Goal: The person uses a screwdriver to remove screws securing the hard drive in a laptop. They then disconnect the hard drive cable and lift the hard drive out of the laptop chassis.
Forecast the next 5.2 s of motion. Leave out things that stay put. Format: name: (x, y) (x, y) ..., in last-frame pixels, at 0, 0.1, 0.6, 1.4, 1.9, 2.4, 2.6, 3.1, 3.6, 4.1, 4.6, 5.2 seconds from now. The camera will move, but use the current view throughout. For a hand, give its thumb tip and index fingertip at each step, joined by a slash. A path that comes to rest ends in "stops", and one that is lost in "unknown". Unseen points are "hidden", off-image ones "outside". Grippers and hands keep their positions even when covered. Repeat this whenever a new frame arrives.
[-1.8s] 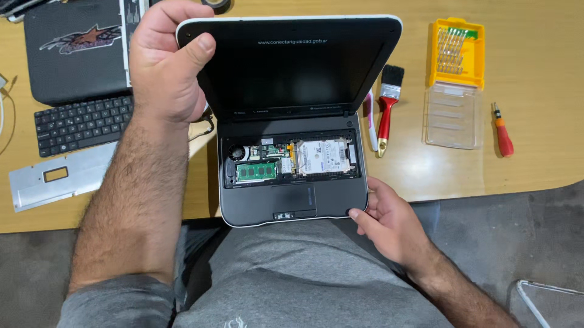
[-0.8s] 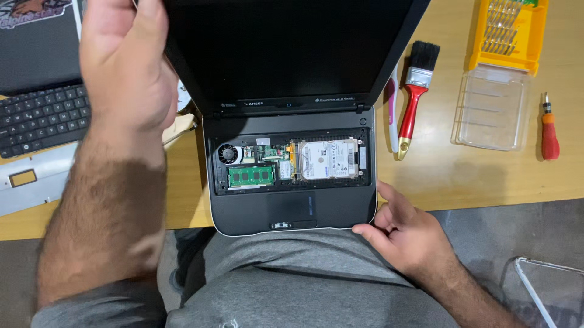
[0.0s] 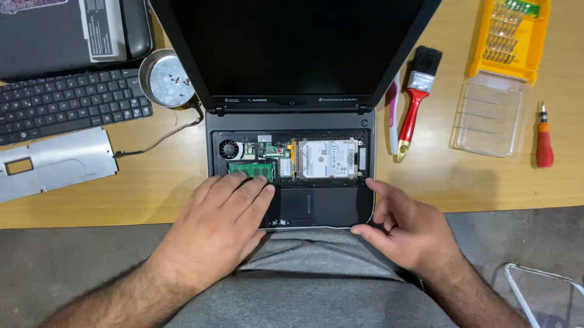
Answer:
left hand: (261, 234)/(270, 191) (265, 232)/(273, 187) (270, 232)/(284, 177) (267, 233)/(254, 192) (229, 190)/(217, 172) (207, 183)/(198, 145) (207, 186)/(195, 146) (203, 192)/(181, 163) (204, 191)/(196, 165) (206, 189)/(207, 158) stops
right hand: (358, 232)/(370, 183) (358, 230)/(367, 186) (355, 230)/(362, 186) (349, 176)/(364, 159) (358, 153)/(366, 155) (359, 156)/(369, 163) (356, 160)/(368, 173) (369, 164)/(374, 168) (368, 168)/(373, 162) (356, 161)/(367, 174) (360, 165)/(364, 163) (542, 158)/(575, 143)

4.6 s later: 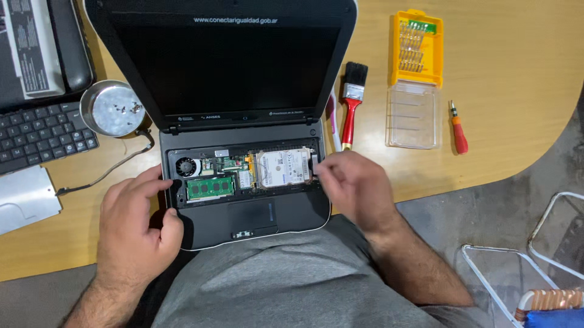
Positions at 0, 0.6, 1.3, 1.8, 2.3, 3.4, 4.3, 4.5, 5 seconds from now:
red and orange screwdriver: (459, 133) (458, 132) (409, 130) (262, 151) (261, 148) (248, 156) (252, 143) (252, 151) (248, 146)
left hand: (168, 217)/(167, 183) (168, 213)/(167, 181) (230, 169)/(242, 156) (220, 168)/(220, 160) (219, 163)/(221, 155) (250, 156)/(251, 143) (254, 154)/(255, 130) (259, 161)/(257, 127) (256, 155)/(257, 117)
right hand: (314, 170)/(318, 169) (460, 146)/(481, 131) (413, 138)/(424, 125) (260, 158)/(255, 142) (259, 156)/(256, 138) (255, 157)/(230, 145) (255, 161)/(246, 155) (245, 168)/(250, 152) (260, 151)/(246, 148)

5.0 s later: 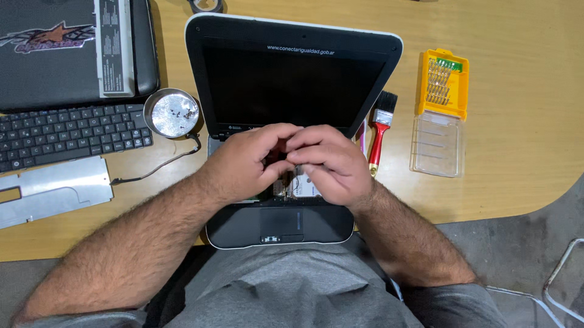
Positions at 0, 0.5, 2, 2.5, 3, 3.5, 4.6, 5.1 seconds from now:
red and orange screwdriver: (290, 157) (291, 161) (295, 160) (293, 160) (310, 154) (314, 154) (348, 148) (333, 154)
left hand: (295, 166)/(301, 132) (289, 165)/(300, 131) (270, 145)/(281, 117) (265, 143)/(275, 138) (272, 160)/(280, 151) (282, 167)/(278, 164) (205, 166)/(205, 157) (182, 193)/(185, 189)
right hand: (301, 162)/(289, 158) (302, 160)/(289, 153) (304, 165)/(292, 151) (293, 169)/(293, 156) (315, 158)/(316, 143) (320, 159)/(329, 144) (348, 146)/(356, 131) (333, 151)/(341, 139)

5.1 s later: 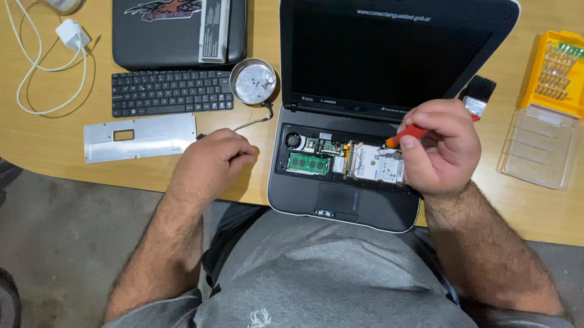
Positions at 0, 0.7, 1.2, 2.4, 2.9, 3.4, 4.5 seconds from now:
red and orange screwdriver: (405, 136) (383, 178) (371, 176) (358, 179) (369, 172) (361, 173) (357, 173)
left hand: (251, 157)/(253, 154) (255, 167)/(254, 156) (256, 161)/(255, 159) (324, 172)/(345, 156) (317, 165)/(327, 152) (318, 165)/(327, 157) (355, 179)/(348, 169)
right hand: (406, 132)/(417, 120) (383, 184)/(395, 171) (369, 181)/(375, 167) (345, 188)/(352, 169) (370, 176)/(373, 157) (359, 180)/(361, 163) (352, 189)/(353, 183)

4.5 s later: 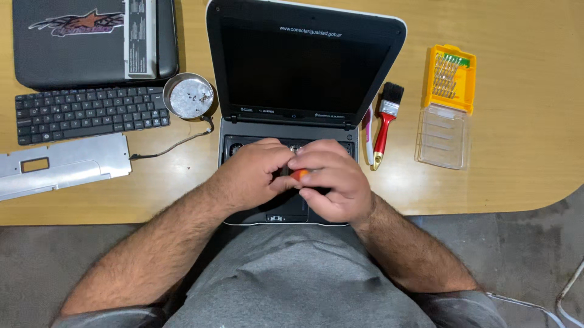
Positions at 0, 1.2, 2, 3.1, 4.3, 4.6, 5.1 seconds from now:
red and orange screwdriver: (300, 174) (296, 173) (299, 171) (303, 170) (325, 162) stops
left hand: (300, 181)/(292, 172) (298, 181)/(292, 177) (302, 181)/(293, 168) (279, 156)/(279, 156) (243, 143)/(241, 142) (187, 159)/(188, 152) (184, 157)/(185, 152)
right hand: (298, 190)/(298, 183) (298, 191)/(290, 178) (304, 174)/(297, 165) (307, 173)/(300, 159) (330, 167)/(338, 151) (328, 166)/(334, 151) (327, 167)/(333, 152)

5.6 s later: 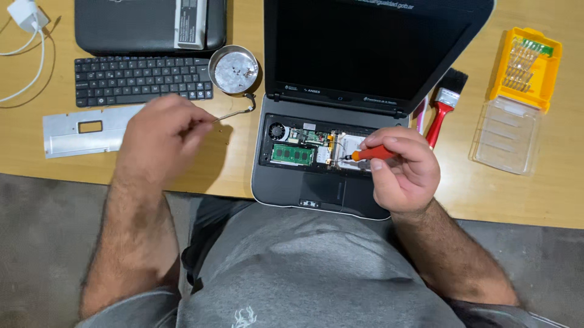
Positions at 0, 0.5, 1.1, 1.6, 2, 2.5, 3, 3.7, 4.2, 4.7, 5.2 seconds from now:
red and orange screwdriver: (372, 153) (350, 166) (336, 168) (336, 167) (336, 166) (336, 166) (337, 167) (337, 165) (337, 165) (336, 169) (336, 170)
left hand: (210, 126)/(209, 120) (305, 175)/(306, 158) (303, 171)/(304, 162) (309, 169)/(312, 157) (321, 164)/(320, 147) (327, 162)/(319, 148) (330, 159)/(329, 145) (296, 148)/(299, 131) (311, 168)/(324, 146) (334, 151)/(334, 144) (336, 126)/(336, 124)
right hand: (376, 158)/(388, 143) (350, 170)/(352, 158) (342, 179)/(335, 167) (339, 182)/(315, 182) (346, 174)/(339, 166) (346, 172)/(342, 167) (348, 174)/(341, 168) (352, 166)/(341, 162) (344, 169)/(336, 161) (352, 175)/(338, 169) (352, 179)/(339, 174)

